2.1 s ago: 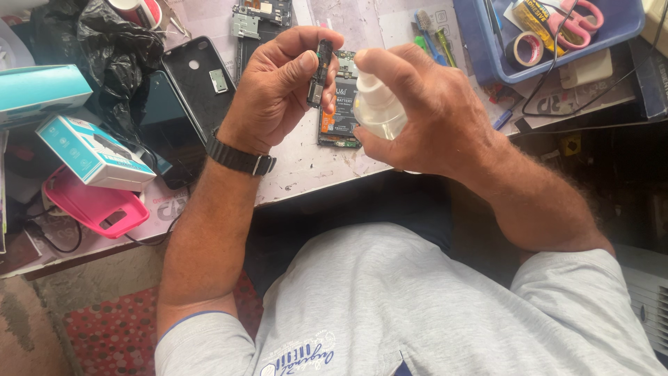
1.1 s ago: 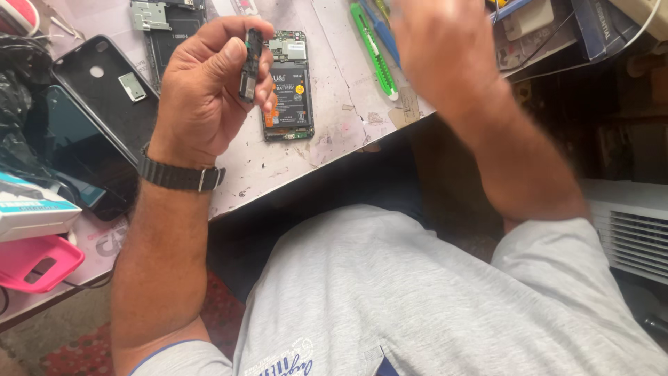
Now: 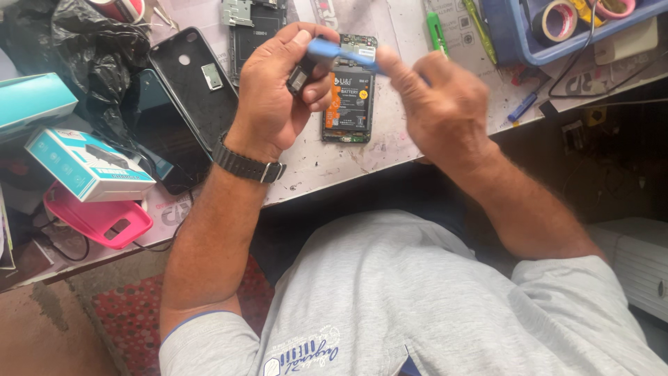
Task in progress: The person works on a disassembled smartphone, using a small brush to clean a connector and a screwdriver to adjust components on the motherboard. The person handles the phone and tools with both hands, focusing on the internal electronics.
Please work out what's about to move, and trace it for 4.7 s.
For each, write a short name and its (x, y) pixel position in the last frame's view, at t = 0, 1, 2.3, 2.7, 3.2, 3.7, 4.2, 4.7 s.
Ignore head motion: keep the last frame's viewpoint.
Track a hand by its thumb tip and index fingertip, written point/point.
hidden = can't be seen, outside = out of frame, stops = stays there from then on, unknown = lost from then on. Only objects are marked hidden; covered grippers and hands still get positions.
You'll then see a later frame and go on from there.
blue toothbrush: (374, 63) (389, 79) (357, 56) (355, 76) (355, 68) (349, 85) (346, 78) (354, 62)
small black phone speaker module: (304, 71) (314, 80) (294, 60) (301, 60) (293, 62) (297, 61) (302, 61) (293, 61)
left hand: (300, 33)/(331, 40) (317, 42)/(340, 51) (288, 25)/(313, 34) (297, 27)/(321, 36) (292, 30)/(318, 38) (292, 27)/(318, 39) (295, 24)/(322, 39) (290, 24)/(315, 35)
right hand: (397, 83)/(374, 57) (407, 88)/(394, 70) (370, 52)/(363, 39) (364, 69)/(361, 54) (373, 62)/(352, 54) (366, 63)/(344, 59) stops

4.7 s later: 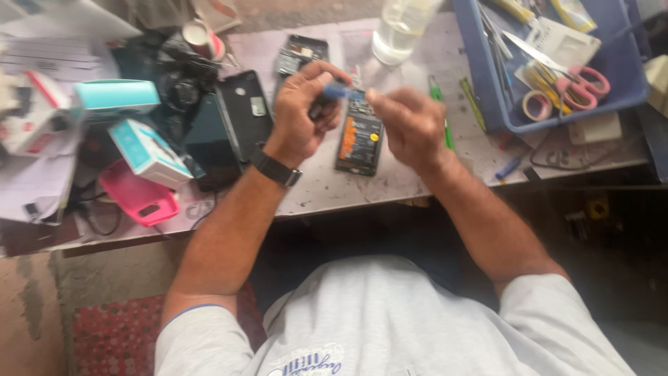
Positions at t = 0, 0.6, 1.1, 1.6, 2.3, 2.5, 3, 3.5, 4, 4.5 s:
blue toothbrush: (367, 97) (362, 105) (380, 96) (362, 106) (362, 105) (364, 93) (365, 95) (376, 87) (362, 104) (386, 83)
right hand: (378, 108)/(363, 101) (375, 112)/(363, 106) (385, 105)/(375, 94) (379, 107)/(364, 96) (378, 104)/(367, 94) (378, 102)/(365, 87) (377, 103)/(366, 90) (382, 98)/(372, 86) (383, 99)/(370, 90) (396, 91)/(389, 77)

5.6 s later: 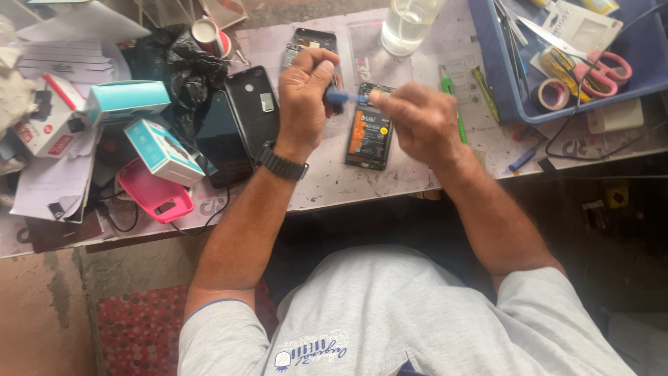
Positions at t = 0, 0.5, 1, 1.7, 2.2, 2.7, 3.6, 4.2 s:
blue toothbrush: (369, 100) (379, 89) (391, 96) (392, 100) (399, 98) (385, 85) (388, 83) (380, 95)
small black phone speaker module: (335, 89) (333, 80) (341, 72) (352, 76) (351, 74) (358, 94) (342, 93) (337, 88)
left hand: (328, 64)/(338, 61) (320, 56)/(329, 55) (324, 62)/(336, 61) (337, 66)/(346, 60) (336, 67)/(348, 59) (340, 67)/(355, 70) (339, 99)/(359, 71) (361, 103)/(360, 72)
right hand: (384, 106)/(369, 98) (395, 97)/(379, 85) (415, 105)/(396, 90) (406, 111)/(397, 93) (411, 112)/(398, 95) (399, 100)/(386, 82) (403, 100)/(389, 84) (401, 100)/(386, 88)

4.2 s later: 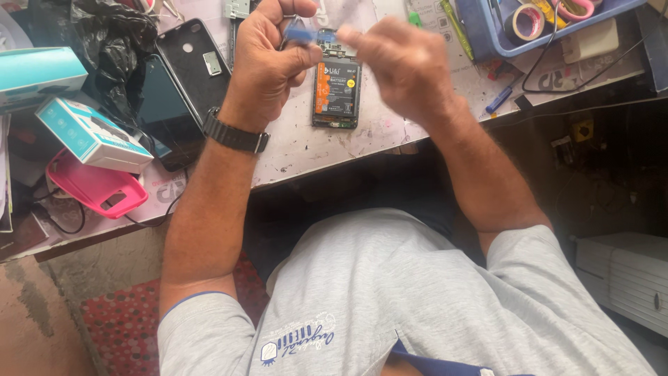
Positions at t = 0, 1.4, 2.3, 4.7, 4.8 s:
blue toothbrush: (339, 37) (397, 21) (453, 71) stops
small black phone speaker module: (289, 34) (284, 31) (318, 63) (328, 121) (328, 121)
left hand: (320, 50)/(314, 12) (269, 3)/(305, 11) (314, 36)/(317, 30) (324, 85)/(315, 90) (326, 89)/(317, 91)
right hand: (365, 42)/(346, 28) (424, 47)/(403, 27) (347, 83)/(351, 41) (345, 134)/(341, 120) (346, 133)/(342, 120)

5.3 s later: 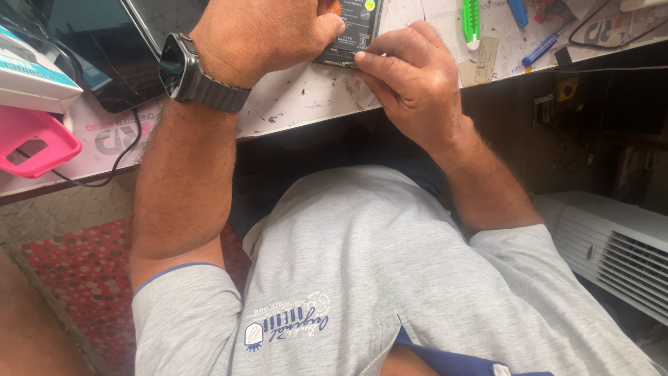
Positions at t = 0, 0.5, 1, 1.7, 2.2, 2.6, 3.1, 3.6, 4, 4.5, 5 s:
small black phone speaker module: (337, 56) (341, 58) (342, 57) (339, 55) (342, 58) (342, 58) (346, 59) (409, 54) (423, 63) (422, 73) (399, 75)
opened smartphone with exposed battery: (352, 15) (352, 15) (352, 15) (352, 15) (352, 15) (359, 2) (364, 1) outside outside outside outside
left hand: (337, 19)/(323, 8) (327, 42)/(320, 8) (331, 57)/(322, 13) (320, 42)/(316, 15) (344, 68)/(331, 4) (336, 70)/outside (335, 63)/outside outside outside outside outside
right hand: (356, 74)/(357, 59) (353, 73)/(355, 59) (352, 70)/(357, 60) (366, 72)/(352, 56) outside outside (339, 2)/outside outside outside outside (391, 6)/outside

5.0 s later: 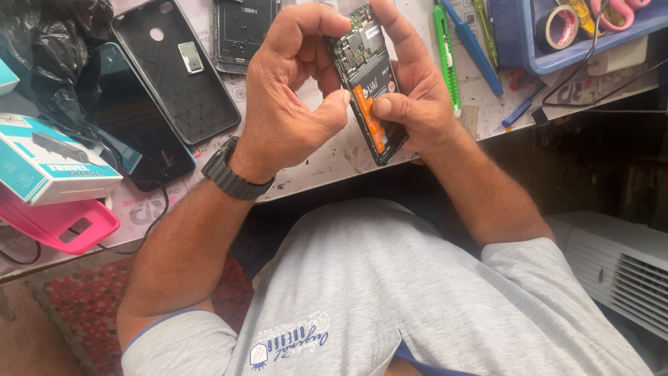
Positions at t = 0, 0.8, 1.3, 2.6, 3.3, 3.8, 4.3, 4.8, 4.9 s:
small black phone speaker module: (390, 150) (382, 149) (382, 150) (386, 132) (365, 128) (371, 137) (371, 137) hidden hidden
opened smartphone with exposed battery: (369, 85) (365, 88) (364, 86) (373, 64) (366, 73) (367, 85) stops
left hand: (345, 94)/(340, 28) (320, 85)/(317, 3) (322, 82)/(319, 8) (362, 97)/outside (280, 13)/(254, 6) (286, 26)/(260, 30) (351, 131)/(338, 120) (327, 109)/(317, 112) (331, 110)/(321, 113)
right hand: (379, 107)/(380, 11) (369, 113)/(385, 8) (365, 113)/(383, 11) (379, 87)/(391, 0) (357, 79)/(396, 18) (367, 86)/(398, 35) (423, 176)/(447, 170) (384, 146)/(395, 138) (384, 151)/(393, 144)

